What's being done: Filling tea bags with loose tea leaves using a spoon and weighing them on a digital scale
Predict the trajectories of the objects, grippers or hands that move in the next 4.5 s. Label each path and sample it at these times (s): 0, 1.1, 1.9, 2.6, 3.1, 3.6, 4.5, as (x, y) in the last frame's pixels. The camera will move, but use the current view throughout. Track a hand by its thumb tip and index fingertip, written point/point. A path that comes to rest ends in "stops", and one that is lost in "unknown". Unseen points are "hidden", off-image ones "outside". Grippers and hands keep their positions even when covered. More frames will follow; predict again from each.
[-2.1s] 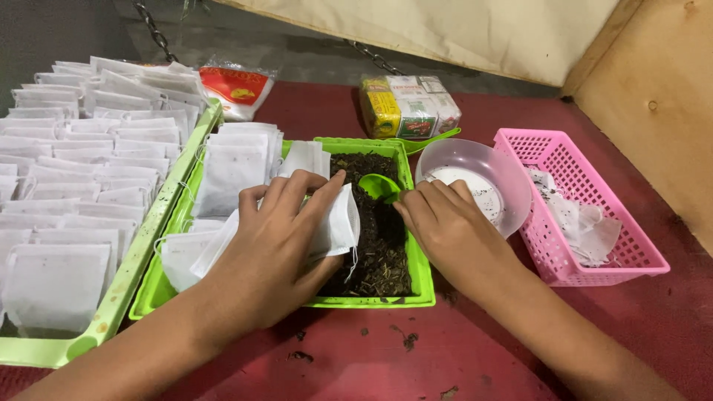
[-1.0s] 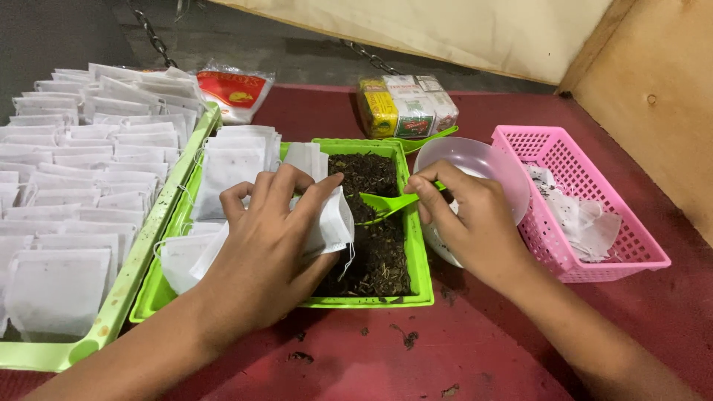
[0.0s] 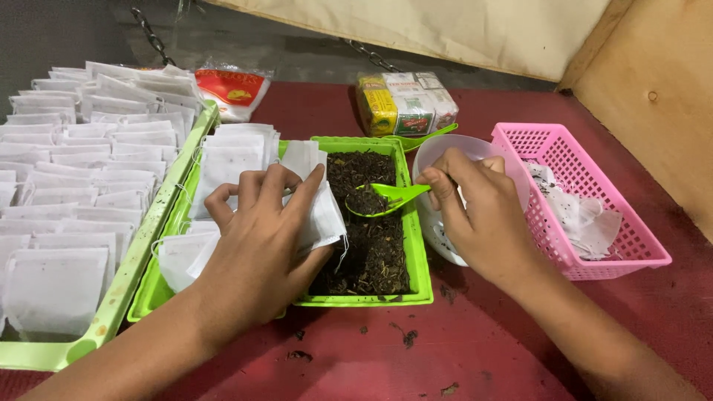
green plastic spoon: (392, 196) (399, 204) (376, 217) (378, 197) (390, 198) (365, 198) (365, 198)
white drawstring tea bag: (323, 217) (324, 221) (333, 231) (318, 216) (327, 223) (332, 225) (366, 231)
left hand: (329, 250)/(323, 174) (327, 253)/(327, 178) (338, 265)/(347, 193) (334, 228)/(351, 185) (327, 224)/(362, 217) (306, 221)/(366, 173) (358, 264)/(379, 215)
right hand: (431, 174)/(431, 189) (433, 176)/(438, 191) (390, 222)/(387, 209) (416, 207)/(429, 220) (410, 207)/(416, 202) (362, 256)/(369, 239) (395, 234)/(384, 226)

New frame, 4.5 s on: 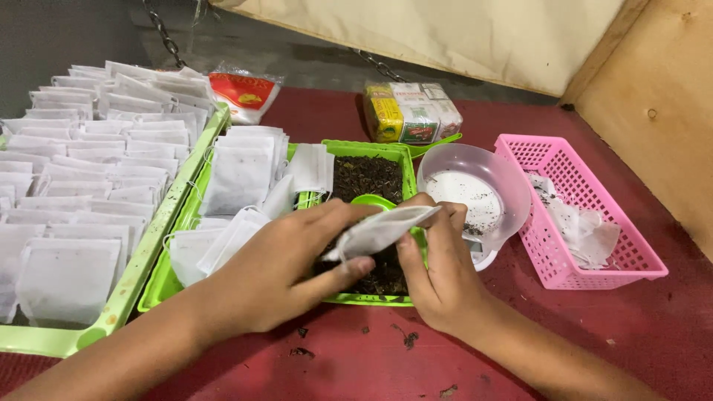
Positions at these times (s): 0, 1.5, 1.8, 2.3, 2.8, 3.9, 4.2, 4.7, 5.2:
white drawstring tea bag: (377, 232) (355, 224) (354, 223) (368, 227) (363, 211) (367, 208) (365, 208) (360, 218) (358, 223)
left hand: (370, 262)/(390, 217) (366, 264)/(367, 250) (363, 259)/(368, 240) (364, 250)/(373, 236) (351, 234)/(346, 241) (353, 236)/(319, 254) (348, 233)/(314, 250) (361, 244)/(372, 226) (363, 251)/(358, 256)
right hand: (404, 236)/(393, 229) (393, 238)/(402, 254) (391, 242)/(401, 243) (394, 239)/(393, 232) (395, 237)/(398, 217) (391, 244)/(391, 240) (388, 245)/(374, 214) (385, 244)/(378, 225) (385, 245)/(375, 230)

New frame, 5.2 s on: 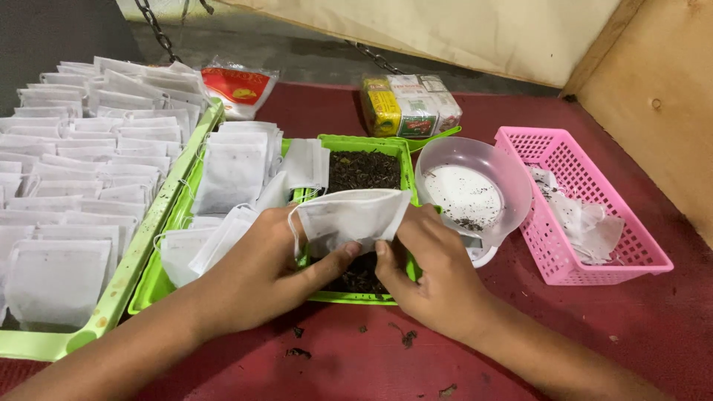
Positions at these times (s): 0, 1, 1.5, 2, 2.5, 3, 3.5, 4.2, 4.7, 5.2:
white drawstring tea bag: (352, 221) (370, 217) (370, 227) (377, 237) (379, 216) (378, 215) (380, 220) (379, 238) stops
left hand: (357, 249)/(353, 255) (355, 245)/(344, 248) (364, 264)/(338, 268) (367, 268)/(347, 267) (357, 249)/(342, 251) (359, 256)/(348, 253) (363, 258)/(345, 263) (367, 258)/(362, 258) (362, 258)/(360, 257) (366, 262)/(348, 266)
right hand: (380, 242)/(370, 227) (384, 257)/(382, 261) (393, 258)/(390, 262) (396, 259)/(393, 265) (394, 263)/(393, 268) (377, 262)/(389, 271) (377, 264)/(382, 266) (377, 266)/(393, 279) (371, 268)/(369, 260) (370, 273)/(370, 264)

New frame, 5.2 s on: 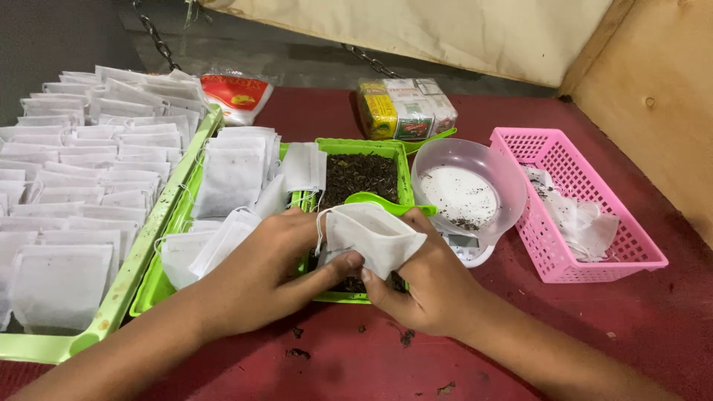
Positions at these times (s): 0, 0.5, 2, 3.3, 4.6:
white drawstring tea bag: (370, 237) (373, 236) (559, 156) (468, 202) (462, 199)
left hand: (359, 262)/(343, 267) (361, 265)/(343, 273) (531, 153)/(544, 145) (464, 137)/(466, 179) (459, 162)/(461, 175)
right hand: (366, 274)/(366, 265) (368, 271)/(358, 245) (600, 161)/(589, 149) (496, 184)/(471, 186) (484, 200)/(470, 188)

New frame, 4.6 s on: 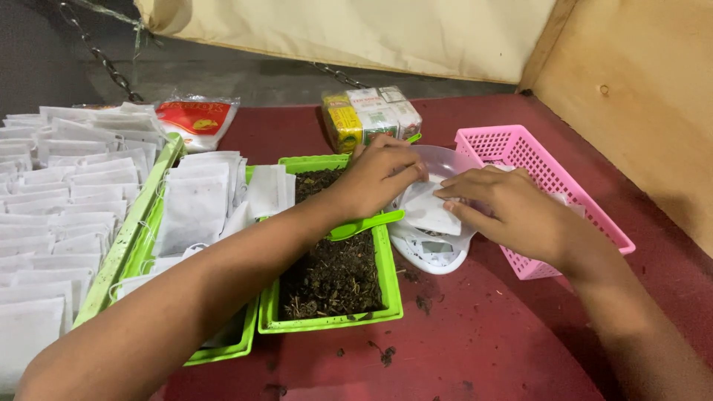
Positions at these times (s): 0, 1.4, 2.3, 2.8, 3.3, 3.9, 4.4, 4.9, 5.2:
left hand: (423, 172)/(427, 184) (417, 166)/(428, 157) (419, 166)/(424, 159) (418, 164)/(423, 159) (417, 161)/(425, 161) (418, 163)/(422, 161) (416, 156)/(427, 162) (413, 145)/(429, 154) (414, 146)/(427, 159)
right hand: (449, 209)/(436, 196) (436, 261)/(406, 194) (436, 263)/(419, 176) (446, 262)/(418, 188) (458, 261)/(420, 185) (463, 240)/(429, 201) (451, 255)/(434, 195) (453, 260)/(458, 160) (456, 259)/(464, 155)

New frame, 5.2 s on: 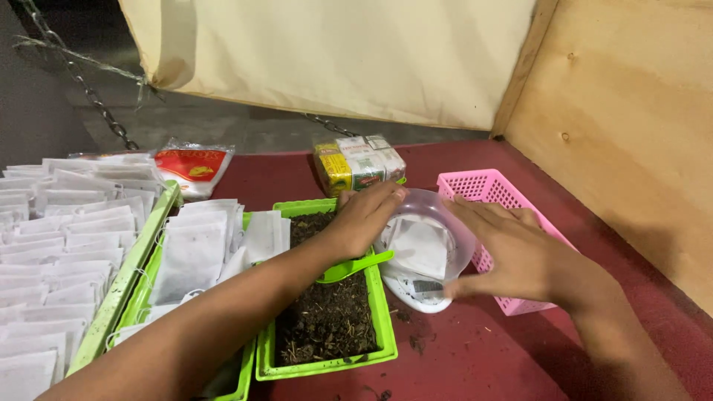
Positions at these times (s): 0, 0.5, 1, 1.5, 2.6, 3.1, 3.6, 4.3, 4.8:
left hand: (399, 191)/(411, 202) (398, 193)/(409, 200) (405, 212)/(409, 198) (396, 193)/(405, 192) (397, 193)/(407, 197) (397, 193)/(405, 197) (397, 193)/(407, 199) (400, 195)/(408, 198) (405, 206)/(407, 198)
right hand: (443, 296)/(444, 198) (438, 284)/(440, 206) (437, 288)/(440, 209) (442, 301)/(439, 212) (434, 293)/(436, 197) (436, 294)/(434, 199) (436, 299)/(436, 201) (456, 280)/(437, 213) (450, 283)/(436, 213)

